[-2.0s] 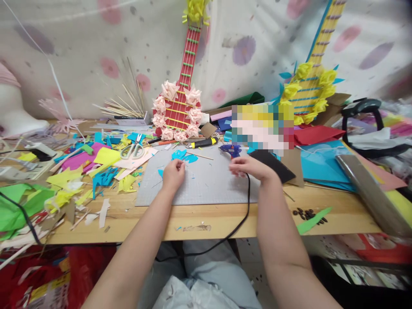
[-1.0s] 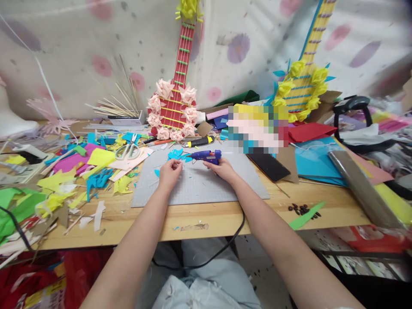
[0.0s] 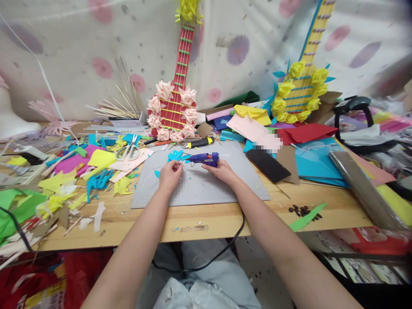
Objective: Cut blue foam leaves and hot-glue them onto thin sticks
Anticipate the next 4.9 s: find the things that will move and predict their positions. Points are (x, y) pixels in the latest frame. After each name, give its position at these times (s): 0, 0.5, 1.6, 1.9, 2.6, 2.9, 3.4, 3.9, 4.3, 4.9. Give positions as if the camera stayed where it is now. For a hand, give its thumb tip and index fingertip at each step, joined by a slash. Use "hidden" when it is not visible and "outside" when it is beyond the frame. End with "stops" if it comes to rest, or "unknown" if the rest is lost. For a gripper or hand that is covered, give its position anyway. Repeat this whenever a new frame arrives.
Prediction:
blue hot glue gun: (207, 159) (207, 159) (226, 150) stops
right hand: (203, 166)/(203, 163) (202, 166)/(202, 163) (198, 157)/(193, 155) (194, 158)/(188, 158) (190, 163)/(189, 162) (196, 162)/(197, 162) (198, 164)/(197, 151) (196, 160)/(199, 153) stops

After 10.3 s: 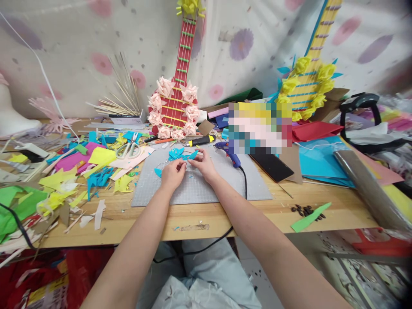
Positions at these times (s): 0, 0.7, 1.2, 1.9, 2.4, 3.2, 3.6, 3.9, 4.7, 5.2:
blue foam leaf: (193, 155) (190, 152) (191, 154) (187, 150) (187, 150) (190, 152) (190, 152) (193, 154) (194, 154) (186, 151)
right hand: (188, 161)/(195, 151) (196, 154)/(201, 148) (190, 160)/(194, 150) (196, 157)/(200, 150) (198, 155)/(197, 158) (190, 158)/(192, 160) (190, 158)/(192, 160) (187, 159)/(190, 161) (192, 154)/(195, 161) (214, 155)/(221, 163)

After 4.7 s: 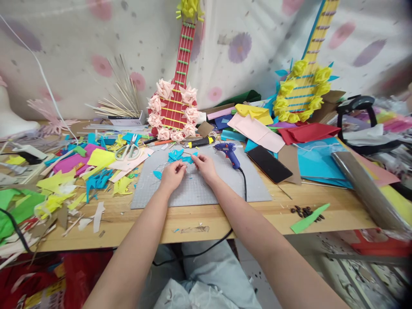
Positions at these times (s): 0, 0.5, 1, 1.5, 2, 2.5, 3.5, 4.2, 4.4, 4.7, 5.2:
blue hot glue gun: (227, 149) (227, 149) (229, 147) (206, 158) (206, 158) (205, 158) (205, 159) (232, 147) stops
blue foam leaf: (194, 155) (186, 153) (187, 152) (186, 154) (186, 154) (186, 155) (186, 155) (186, 151) (185, 150) (187, 151) (190, 153)
right hand: (192, 155)/(195, 162) (213, 156)/(220, 164) (223, 152)/(227, 153) (203, 166)/(204, 164) (202, 166)/(203, 161) (202, 166)/(203, 163) (203, 166)/(204, 160) (227, 152)/(233, 152) (227, 153)/(234, 150) (233, 144)/(245, 135) (193, 143)/(198, 139)

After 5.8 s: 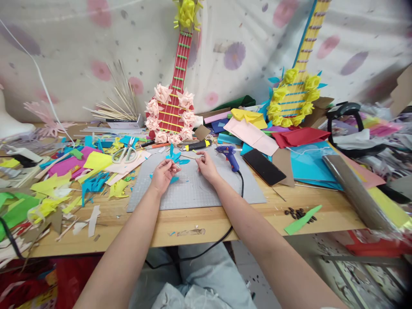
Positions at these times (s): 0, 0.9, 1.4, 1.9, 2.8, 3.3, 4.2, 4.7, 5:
blue foam leaf: (172, 150) (161, 144) hidden hidden hidden hidden hidden hidden hidden
thin wooden stick: (190, 157) (190, 157) (190, 157) (193, 158) (190, 158) (179, 163) hidden hidden hidden
blue foam leaf: (174, 180) (174, 180) (174, 180) (173, 169) hidden hidden hidden (174, 167) (174, 167)
left hand: (173, 162)/(173, 164) (161, 156)/(160, 156) (161, 163)/(153, 150) (175, 171)/(163, 154) (171, 159)/(171, 148) (165, 165)/(167, 164) (165, 167)/(164, 165) (165, 165)/(164, 166) (167, 162)/(165, 163)
right hand: (196, 158)/(196, 155) (189, 167)/(186, 166) (192, 166)/(189, 166) (203, 162)/(205, 163) (195, 162)/(196, 164) (192, 165)/(192, 167) (199, 164)/(196, 161) (198, 165)/(195, 164) (193, 162)/(192, 162)

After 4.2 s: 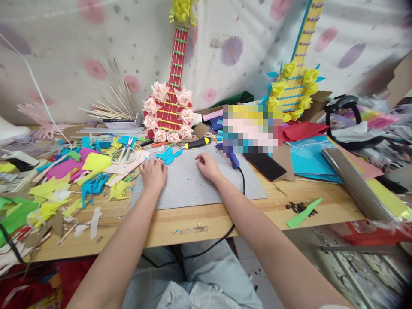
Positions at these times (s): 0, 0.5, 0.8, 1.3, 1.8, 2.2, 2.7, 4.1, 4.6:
thin wooden stick: hidden hidden hidden (146, 169) (142, 172) (138, 175) (133, 179) (131, 186) (135, 178)
blue foam leaf: hidden hidden hidden (188, 161) (191, 154) (170, 152) (159, 152) (149, 152) (158, 152)
left hand: (165, 166)/(164, 165) (165, 164)/(164, 165) (166, 161)/(165, 162) (181, 166)/(179, 165) (178, 165)/(175, 155) (166, 162)/(169, 161) (159, 161)/(162, 160) (156, 160)/(155, 161) (162, 162)/(162, 163)
right hand: (199, 162)/(196, 160) (198, 163)/(195, 162) (193, 161)/(192, 161) (186, 161)/(190, 156) (190, 155)/(190, 148) (172, 155)/(174, 148) (172, 163)/(168, 158) (175, 171)/(175, 169) (179, 172)/(181, 170)

